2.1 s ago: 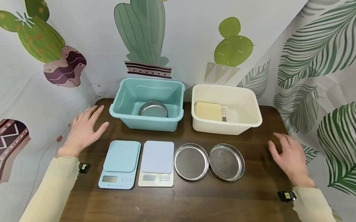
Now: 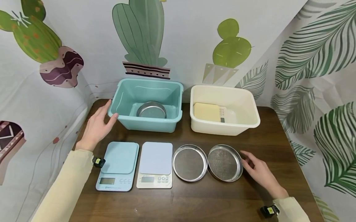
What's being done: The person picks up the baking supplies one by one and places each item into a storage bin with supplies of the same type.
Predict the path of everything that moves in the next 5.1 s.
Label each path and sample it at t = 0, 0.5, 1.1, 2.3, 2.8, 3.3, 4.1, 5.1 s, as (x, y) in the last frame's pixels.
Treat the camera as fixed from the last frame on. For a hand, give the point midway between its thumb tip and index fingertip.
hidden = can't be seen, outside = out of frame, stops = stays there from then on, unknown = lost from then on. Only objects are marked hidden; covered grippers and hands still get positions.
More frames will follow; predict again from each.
round metal sieve: (225, 163) (225, 163) (225, 163) (230, 162) (230, 161) (227, 160) (223, 153) (219, 149)
right hand: (242, 157) (240, 159) (240, 161) (247, 160) (248, 159) (245, 157) (242, 150) (238, 143)

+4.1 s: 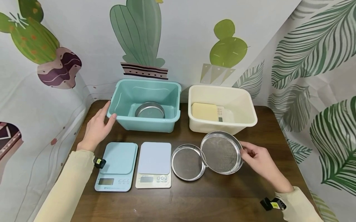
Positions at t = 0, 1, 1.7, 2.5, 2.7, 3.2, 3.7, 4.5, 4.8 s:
round metal sieve: (221, 152) (217, 147) (214, 142) (211, 133) (211, 131) (208, 124) (206, 116) (199, 108) (195, 105)
right hand: (240, 148) (236, 142) (233, 137) (231, 127) (230, 125) (227, 118) (225, 111) (218, 102) (214, 99)

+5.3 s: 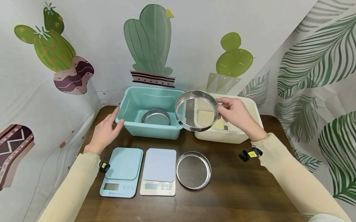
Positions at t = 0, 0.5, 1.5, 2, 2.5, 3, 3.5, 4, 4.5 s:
round metal sieve: (197, 110) (193, 107) (185, 102) (178, 101) (174, 99) (168, 98) (163, 95) (158, 94) (153, 97)
right hand: (216, 104) (212, 101) (203, 97) (197, 96) (191, 94) (186, 92) (179, 89) (173, 89) (168, 90)

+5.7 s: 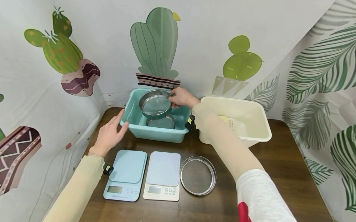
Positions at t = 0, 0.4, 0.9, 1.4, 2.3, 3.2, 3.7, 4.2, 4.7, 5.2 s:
round metal sieve: (156, 104) (156, 107) (156, 111) (157, 114) (161, 119) stops
right hand: (169, 96) (170, 98) (167, 101) (166, 105) (168, 110) (170, 106) (175, 110) (180, 118) (190, 122) (202, 132)

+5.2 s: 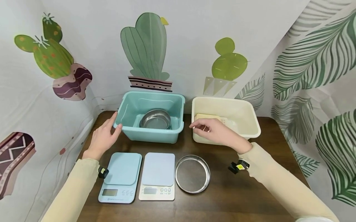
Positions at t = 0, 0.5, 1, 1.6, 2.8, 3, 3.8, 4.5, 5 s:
right hand: (193, 130) (202, 141) (208, 150) (211, 160) (207, 167) (207, 167) (206, 169) (207, 168) (210, 167)

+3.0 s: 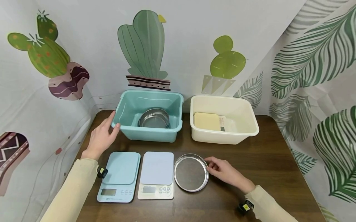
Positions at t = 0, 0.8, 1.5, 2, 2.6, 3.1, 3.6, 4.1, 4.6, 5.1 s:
round metal sieve: (191, 173) (191, 172) (192, 172) (194, 172) (197, 168) (199, 164) (199, 160) (197, 156) (195, 153) (193, 148)
right hand: (206, 166) (205, 167) (206, 167) (209, 166) (212, 163) (215, 160) (216, 156) (214, 153) (213, 149) (211, 144)

